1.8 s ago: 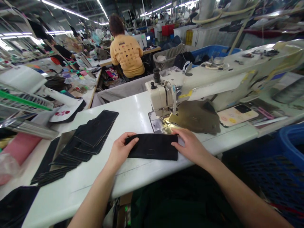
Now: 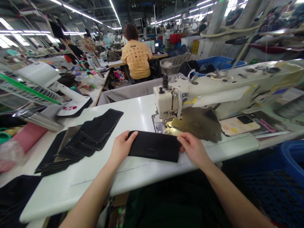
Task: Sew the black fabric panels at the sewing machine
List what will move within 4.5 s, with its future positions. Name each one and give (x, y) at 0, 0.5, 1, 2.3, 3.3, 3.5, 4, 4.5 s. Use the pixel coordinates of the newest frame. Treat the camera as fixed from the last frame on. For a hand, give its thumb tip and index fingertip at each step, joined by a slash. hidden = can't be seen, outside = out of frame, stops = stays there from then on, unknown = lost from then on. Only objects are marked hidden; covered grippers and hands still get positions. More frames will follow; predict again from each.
black fabric panel: (153, 146) (157, 146) (159, 144) (158, 147) (158, 148) (155, 148) (157, 140) (157, 125)
left hand: (138, 132)/(134, 142) (140, 133)/(139, 139) (142, 130)/(141, 135) (146, 149)/(149, 142) (146, 149)/(151, 141) (147, 150)/(152, 143) (146, 141)/(152, 134) (158, 137)/(165, 130)
right hand: (178, 137)/(178, 141) (179, 138)/(181, 142) (180, 136)/(182, 138) (172, 148)/(170, 142) (176, 143)/(174, 138) (165, 148)/(159, 139) (175, 149)/(172, 141) (169, 145)/(167, 139)

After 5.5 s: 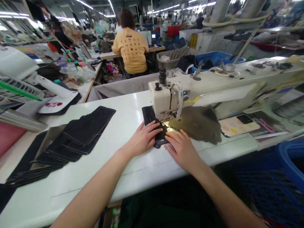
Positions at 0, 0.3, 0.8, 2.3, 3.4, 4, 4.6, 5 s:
black fabric panel: (153, 124) (152, 124) (153, 124) (143, 141) (143, 139) (141, 132) (139, 128) (138, 128)
left hand: (152, 138)/(162, 131) (151, 137)/(161, 130) (158, 143)/(166, 138) (157, 136)/(164, 133) (160, 146)/(167, 140) (161, 142)/(165, 135) (159, 134)/(163, 128) (150, 130)/(159, 125)
right hand: (166, 145)/(164, 138) (166, 143)/(164, 138) (167, 142)/(164, 137) (166, 140)/(164, 136) (169, 144)/(166, 140) (168, 139)/(166, 133) (168, 138)/(165, 131) (169, 140)/(166, 135)

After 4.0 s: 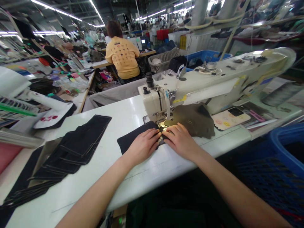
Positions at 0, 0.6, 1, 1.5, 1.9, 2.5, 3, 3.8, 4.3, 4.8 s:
black fabric panel: (138, 136) (136, 132) (135, 132) (146, 150) (140, 148) (141, 142) (140, 141) (138, 134) (136, 128) (136, 126)
left hand: (159, 143)/(162, 136) (155, 135)/(159, 129) (147, 132)/(155, 127) (136, 145)/(132, 148) (159, 146)/(164, 137) (153, 141)/(162, 134) (153, 140)/(162, 133) (153, 143)/(162, 138) (150, 133)/(159, 129) (149, 131)/(158, 127)
right hand: (165, 140)/(163, 134) (165, 138)/(162, 132) (166, 141)/(163, 135) (165, 153)/(162, 149) (165, 149)/(162, 145) (162, 145)/(161, 139) (162, 145)/(160, 138) (163, 142)/(160, 136) (162, 139)/(159, 133) (163, 142)/(161, 135)

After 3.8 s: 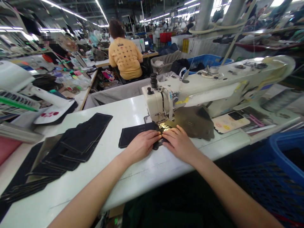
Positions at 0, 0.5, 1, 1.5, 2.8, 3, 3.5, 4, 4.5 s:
black fabric panel: (139, 134) (137, 127) (137, 126) (134, 131) (166, 160) (165, 158) (158, 146) (158, 143) (156, 144)
left hand: (153, 143)/(163, 138) (151, 133)/(159, 129) (150, 131)/(158, 127) (148, 133)/(155, 128) (152, 140)/(161, 135) (151, 138)/(160, 134) (148, 131)/(157, 126) (148, 129)/(157, 125) (145, 130)/(155, 126)

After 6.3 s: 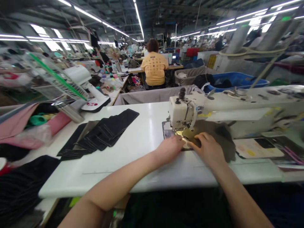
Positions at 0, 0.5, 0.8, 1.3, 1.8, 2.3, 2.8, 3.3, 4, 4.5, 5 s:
black fabric panel with olive backing: (212, 137) (215, 137) (215, 136) (215, 137) (214, 133) (213, 133) (208, 130) (207, 135) (201, 172) (167, 164) (168, 172)
left hand: (180, 147)/(183, 146) (191, 141)/(191, 142) (192, 143)/(190, 144) (193, 141)/(193, 142) (193, 139)/(193, 141) (189, 137)/(191, 140) (191, 139)/(194, 139) (197, 149)/(205, 145) (163, 175)/(177, 174) (141, 174)/(149, 171) (139, 175)/(145, 173)
right hand: (191, 140)/(195, 141) (200, 142)/(199, 142) (199, 146)/(199, 146) (202, 143)/(200, 145) (202, 142)/(199, 143) (202, 140)/(199, 142) (212, 144)/(207, 143) (224, 148)/(218, 140) (241, 179)/(228, 166) (206, 161)/(205, 151) (206, 160)/(204, 152)

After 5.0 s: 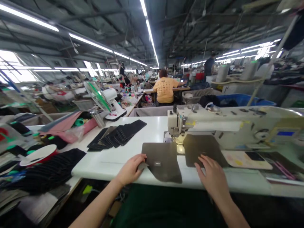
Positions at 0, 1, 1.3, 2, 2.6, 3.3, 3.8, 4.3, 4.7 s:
black fabric panel with olive backing: (161, 162) (160, 158) (163, 153) (161, 154) (162, 153) (162, 153) (160, 153) (162, 156) (162, 156)
left hand: (140, 165)/(145, 164) (145, 165)/(153, 163) (151, 148)/(151, 153) (151, 150)/(149, 153) (151, 150)/(149, 152) (151, 150)/(149, 152) (150, 149)/(148, 148) (147, 151)/(147, 145) (147, 152)/(147, 144)
right hand: (197, 162)/(197, 157) (182, 173)/(175, 167) (178, 148)/(184, 145) (179, 155)/(175, 150) (179, 154)/(175, 150) (179, 154)/(176, 150) stops

